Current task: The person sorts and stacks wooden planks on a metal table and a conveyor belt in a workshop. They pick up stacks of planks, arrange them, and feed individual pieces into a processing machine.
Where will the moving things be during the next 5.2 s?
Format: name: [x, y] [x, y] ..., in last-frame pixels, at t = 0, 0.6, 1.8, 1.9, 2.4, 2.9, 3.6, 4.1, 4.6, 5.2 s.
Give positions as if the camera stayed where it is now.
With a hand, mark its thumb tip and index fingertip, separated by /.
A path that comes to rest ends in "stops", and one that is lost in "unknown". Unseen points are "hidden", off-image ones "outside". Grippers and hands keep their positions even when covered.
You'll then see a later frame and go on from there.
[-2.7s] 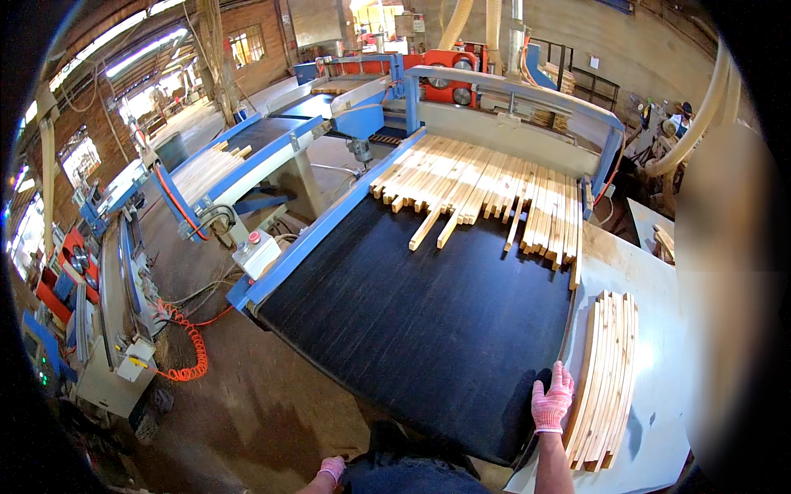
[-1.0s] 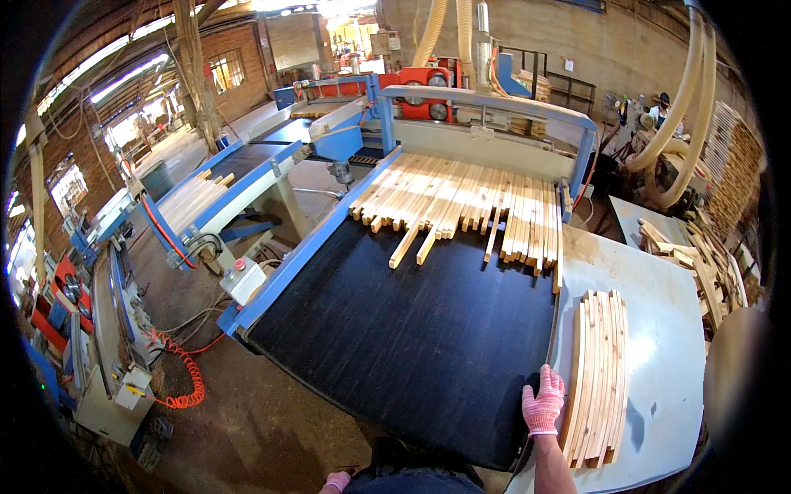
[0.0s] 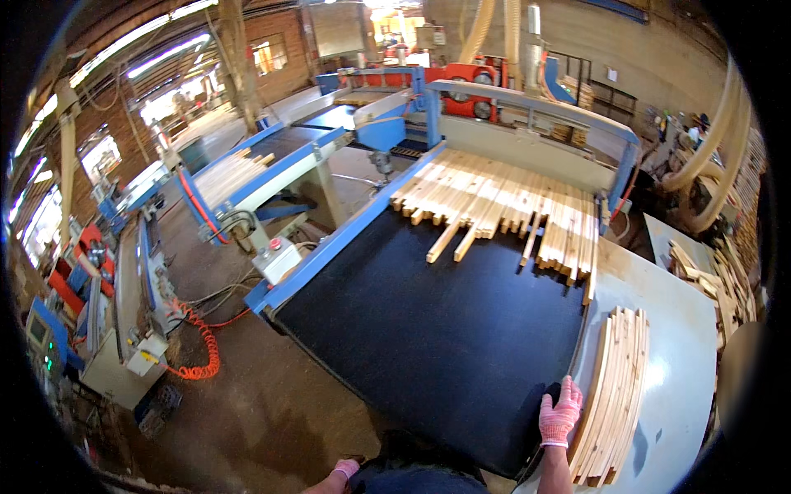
left hand: [363, 466]/[361, 465] [359, 469]/[358, 470] [368, 464]/[365, 463] [369, 462]/[365, 462] [366, 465]/[367, 461] [355, 460]/[350, 462] [387, 433]/[383, 434] [412, 449]/[408, 447] outside/[436, 492] outside
right hand: [548, 400]/[569, 379] [551, 399]/[571, 375] [550, 399]/[571, 376] [550, 400]/[572, 377] [550, 399]/[571, 377] [538, 400]/[558, 383] outside outside outside outside

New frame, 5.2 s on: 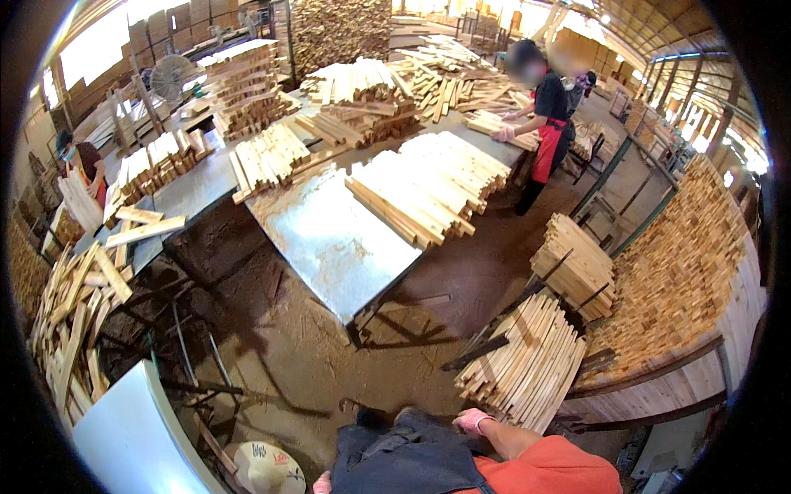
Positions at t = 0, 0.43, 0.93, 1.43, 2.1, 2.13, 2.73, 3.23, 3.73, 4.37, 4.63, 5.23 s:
left hand: [329, 464]/[331, 464] [279, 400]/[282, 404] [248, 410]/[245, 414] [224, 353]/[229, 358] [181, 275]/[183, 278] [180, 269]/[182, 272] [190, 258]/[193, 263] [190, 249]/[191, 254] [183, 232]/[187, 239] [188, 199]/[193, 208] [193, 167]/[196, 175] [198, 74]/[195, 77]
right hand: [453, 427]/[456, 423] [393, 380]/[401, 373] [301, 301]/[309, 299] [261, 273]/[270, 274] [230, 229]/[240, 231] [229, 229]/[240, 230] [221, 218]/[230, 222] [226, 217]/[238, 219] [229, 199]/[235, 205] [222, 177]/[227, 182] [223, 169]/[229, 175] [224, 65]/[221, 56]

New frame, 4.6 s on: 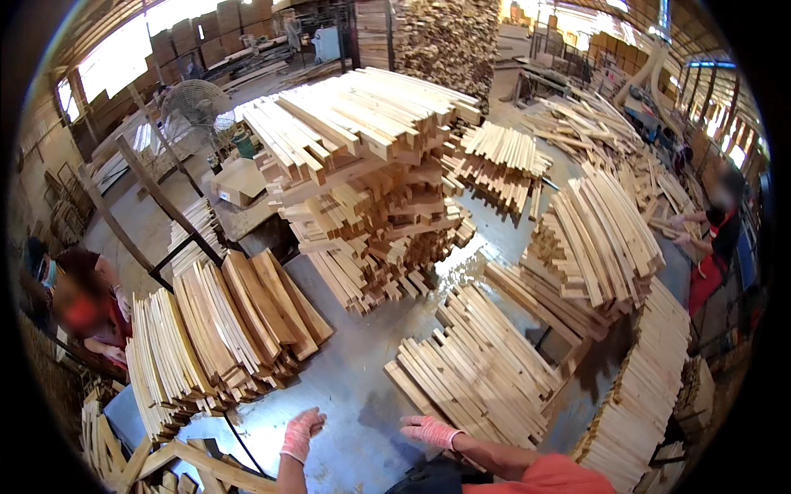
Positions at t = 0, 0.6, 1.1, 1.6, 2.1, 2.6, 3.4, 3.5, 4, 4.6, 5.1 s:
wide bundle of wooden strips: [358, 112] [357, 115] [357, 121] [362, 126] [365, 124] [358, 133] [348, 139] [356, 148] [359, 157] [356, 168] [356, 165]
left hand: [314, 412]/[317, 410] [256, 176]/[246, 175] [272, 150]/[267, 154] [284, 145]/[284, 157] [290, 149]/[288, 158] [259, 155]/[269, 164] [248, 162]/[262, 166] [255, 168]/[271, 171] [246, 166]/[262, 172] [276, 180]/[272, 172] [279, 189]/[264, 164]
right hand: [402, 432]/[403, 421] [349, 161]/[334, 129] [328, 151]/[322, 126] [429, 98]/[454, 73] [462, 99]/[468, 103] [457, 111]/[464, 114] [470, 117]/[466, 123] [484, 129]/[477, 134] [481, 124]/[470, 135] [447, 138]/[447, 134] [451, 149]/[452, 134]

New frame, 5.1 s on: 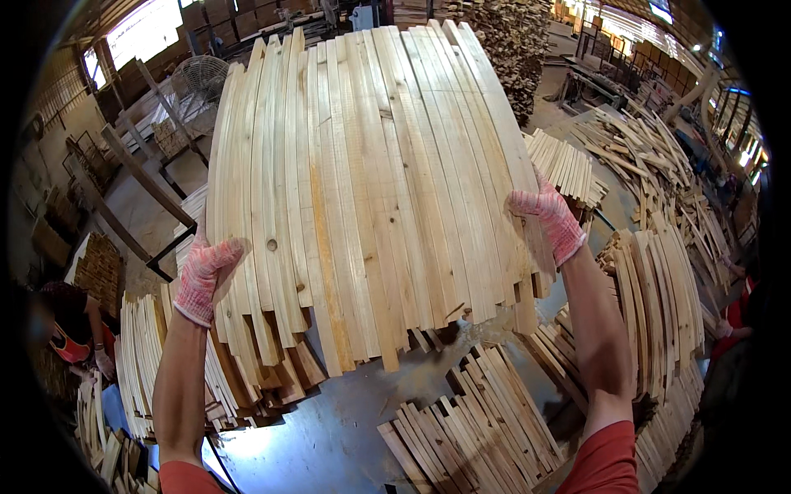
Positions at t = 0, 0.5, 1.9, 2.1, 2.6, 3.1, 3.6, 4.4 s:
wide bundle of wooden strips: [368, 191] [301, 227] hidden hidden hidden hidden hidden hidden
left hand: [239, 243]/[230, 192] [176, 337]/[142, 243] unknown
right hand: [512, 194]/[513, 160] [545, 240]/[539, 189] unknown

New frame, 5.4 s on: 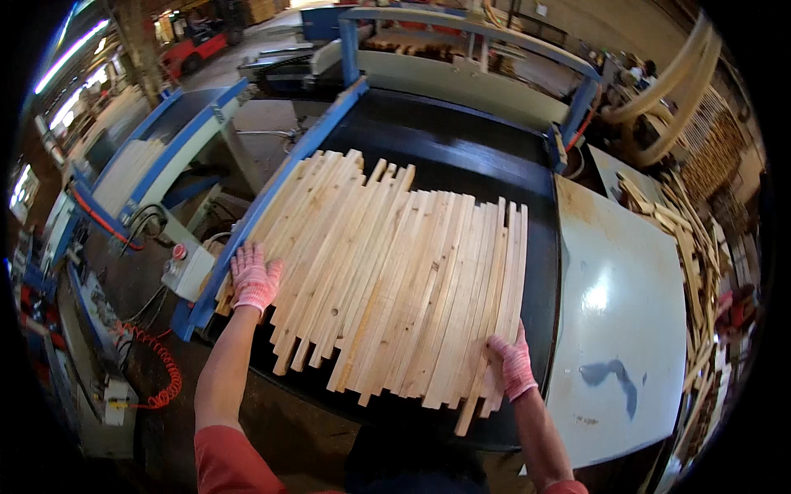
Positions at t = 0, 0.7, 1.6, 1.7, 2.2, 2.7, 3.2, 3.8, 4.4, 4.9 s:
small bundle of wooden strips: [294, 235] [395, 244] hidden hidden hidden hidden hidden hidden hidden hidden
wide bundle of wooden strips: [418, 290] [455, 301] hidden hidden hidden hidden hidden hidden hidden hidden
left hand: [276, 262]/[253, 242] [306, 234]/[284, 215] [596, 472]/[594, 466] [593, 475]/[591, 471] [609, 491]/[604, 489] outside outside outside outside outside
right hand: [490, 339]/[510, 314] [470, 358]/[490, 345] outside outside outside unknown

